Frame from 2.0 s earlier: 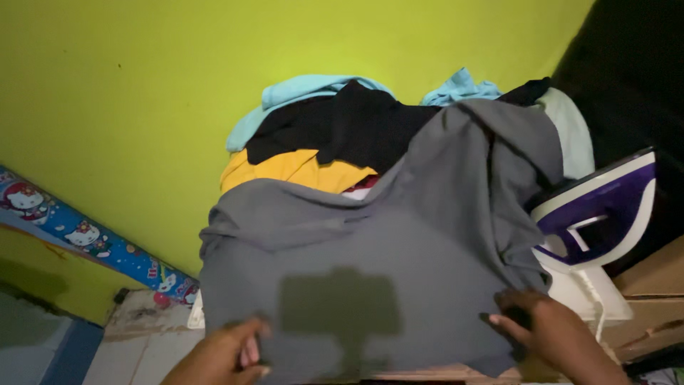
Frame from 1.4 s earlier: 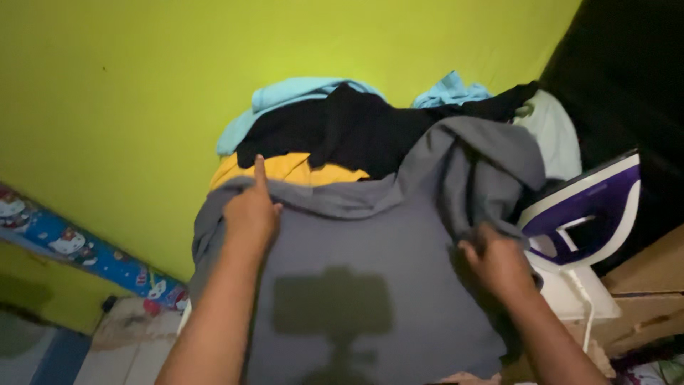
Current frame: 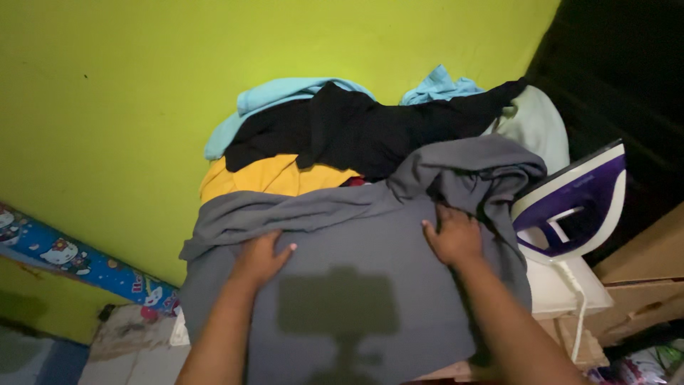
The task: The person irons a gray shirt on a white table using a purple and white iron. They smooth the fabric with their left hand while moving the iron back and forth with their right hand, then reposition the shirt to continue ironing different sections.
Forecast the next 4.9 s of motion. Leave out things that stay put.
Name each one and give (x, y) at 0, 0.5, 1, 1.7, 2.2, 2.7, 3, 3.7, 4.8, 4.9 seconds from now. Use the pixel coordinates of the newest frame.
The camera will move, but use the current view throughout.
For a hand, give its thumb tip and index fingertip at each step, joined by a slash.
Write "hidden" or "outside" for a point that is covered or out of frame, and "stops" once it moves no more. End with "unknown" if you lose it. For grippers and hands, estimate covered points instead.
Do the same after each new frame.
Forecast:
purple and white iron: (572, 207) (572, 207) (572, 207) (572, 207) (572, 207) (572, 207) (572, 207) (605, 214) (408, 259) (407, 259)
left hand: (295, 246)/(283, 226) (280, 260)/(264, 226) (264, 231)/(253, 223) (292, 207)/(264, 152) (296, 225)/(281, 195) (318, 260)/(303, 227) (300, 273)/(283, 237) (350, 286)/(335, 248) (345, 267)/(329, 238) (342, 247)/(330, 216)
right hand: (420, 225)/(436, 206) (510, 302)/(534, 289) (544, 294)/(552, 284) (410, 200)/(401, 180) (418, 194)/(421, 183) (425, 236)/(436, 208) (513, 241)/(532, 225) (626, 232)/(635, 239) (367, 233)/(392, 227) (365, 232)/(390, 226)

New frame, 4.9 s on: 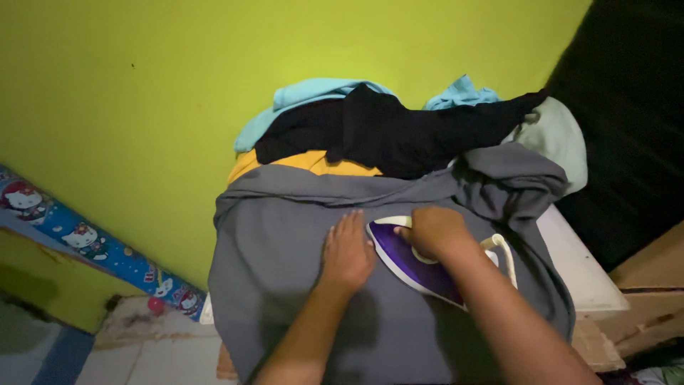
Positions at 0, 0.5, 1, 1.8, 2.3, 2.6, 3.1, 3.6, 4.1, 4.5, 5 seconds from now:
purple and white iron: (435, 260) (425, 236) (442, 260) (439, 232) (474, 267) (481, 267) (469, 225) (512, 258) (529, 268) (506, 239) (523, 241)
left hand: (372, 245)/(360, 216) (381, 247)/(365, 218) (384, 255)/(366, 219) (391, 263)/(365, 217) (391, 265)/(363, 219) (391, 264)/(363, 217) (392, 261)/(366, 216) stops
right hand: (396, 231)/(419, 227) (387, 205)/(409, 206) (403, 226)/(428, 227) (405, 200)/(429, 202) (441, 232)/(468, 238) (448, 234)/(477, 241) (439, 194)/(462, 198) (478, 221)/(506, 230) (496, 232)/(528, 245) (476, 205)/(502, 214) (495, 207)/(521, 215)

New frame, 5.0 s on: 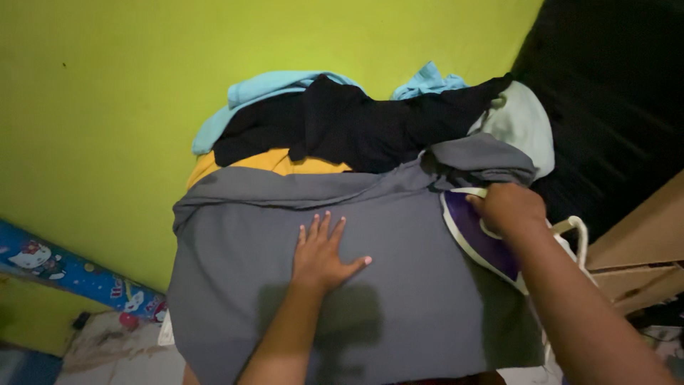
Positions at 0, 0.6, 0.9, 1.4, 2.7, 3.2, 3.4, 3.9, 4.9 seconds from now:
purple and white iron: (499, 233) (554, 260) (527, 292) (392, 284) (387, 248) (408, 286) (405, 280) (387, 220) (416, 217)
left hand: (369, 262)/(339, 216) (360, 268)/(334, 225) (335, 301)/(306, 242) (331, 308)/(299, 245) (350, 299)/(305, 235) (349, 301)/(303, 234) (348, 302)/(302, 235) (347, 298)/(302, 234) (348, 296)/(303, 233)
right hand: (469, 200)/(496, 206) (529, 220)/(559, 228) (497, 256)/(519, 260) (352, 263)/(379, 249) (351, 231)/(381, 225) (368, 272)/(398, 257) (366, 265)/(397, 252) (351, 201)/(378, 199) (382, 195)/(410, 194)

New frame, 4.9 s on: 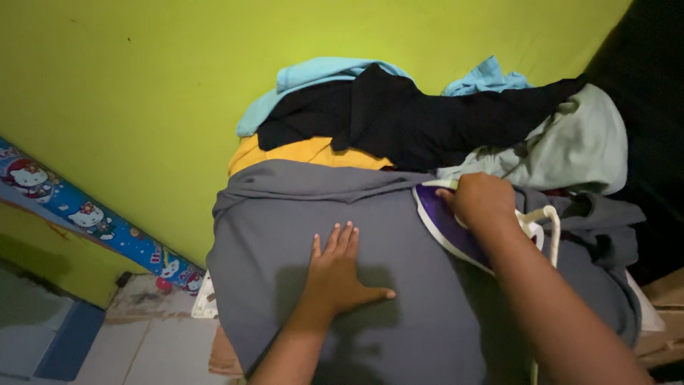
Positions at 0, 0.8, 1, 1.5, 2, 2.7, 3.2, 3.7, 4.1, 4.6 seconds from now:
purple and white iron: (471, 224) (528, 275) (526, 279) (428, 272) (528, 300) (517, 302) (428, 293) (566, 298) (588, 303) (514, 306)
left hand: (393, 298)/(350, 228) (394, 299)/(352, 228) (394, 300)/(352, 228) (360, 246)/(345, 220) (362, 247)/(343, 222) (364, 249)/(343, 223) (359, 246)/(342, 223) stops
right hand: (436, 196)/(467, 199) (492, 251)/(525, 241) (490, 266)/(522, 250) (389, 270)/(416, 247) (492, 290)/(526, 275) (480, 291)/(514, 275) (387, 285)/(417, 263) (525, 265)/(565, 272) (551, 269)/(593, 276) (468, 286)/(506, 275)

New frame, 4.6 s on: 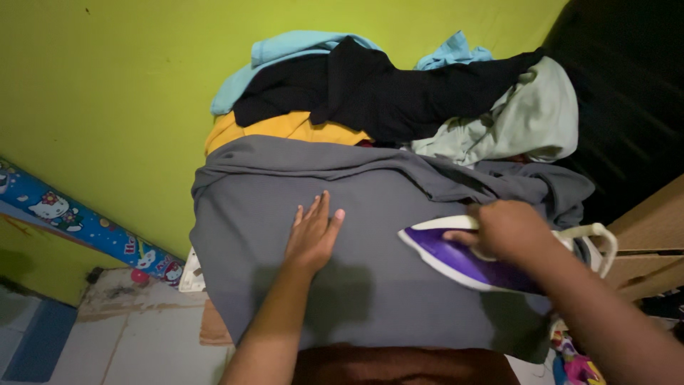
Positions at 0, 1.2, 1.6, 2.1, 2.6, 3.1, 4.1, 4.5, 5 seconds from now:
purple and white iron: (484, 255) (544, 244) (541, 253) (426, 265) (403, 237) (405, 180) (412, 264) (408, 205) (407, 178)
right hand: (444, 239)/(478, 228) (512, 212)/(549, 223) (509, 222)/(547, 235) (388, 253)/(417, 238) (366, 226)/(394, 211) (372, 165)/(400, 160) (376, 258)/(399, 234) (373, 191)/(402, 180) (374, 160)/(404, 158)

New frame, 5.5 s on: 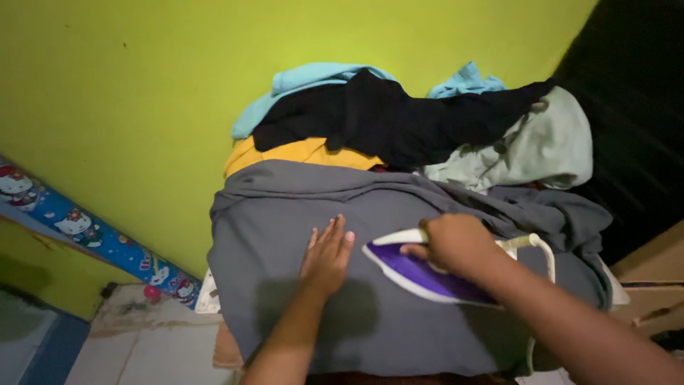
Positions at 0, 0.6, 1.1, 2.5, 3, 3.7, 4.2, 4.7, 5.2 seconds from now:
purple and white iron: (438, 267) (434, 270) (430, 205) (499, 267) (475, 210) (499, 235) (538, 290) (539, 295) (516, 262)
left hand: (349, 235)/(339, 217) (351, 240)/(338, 218) (376, 260)/(362, 225) (388, 277)/(371, 228) (388, 276)/(369, 229) (388, 275)/(369, 225) (390, 275)/(371, 226) (466, 291)/(422, 225) (468, 295)/(426, 228)
right hand: (402, 253)/(430, 241) (399, 258)/(426, 242) (400, 189)/(428, 186) (465, 248)/(498, 240) (448, 190)/(477, 190) (464, 210)/(496, 208) (502, 270)/(530, 256) (504, 280)/(530, 261) (482, 246)/(511, 231)

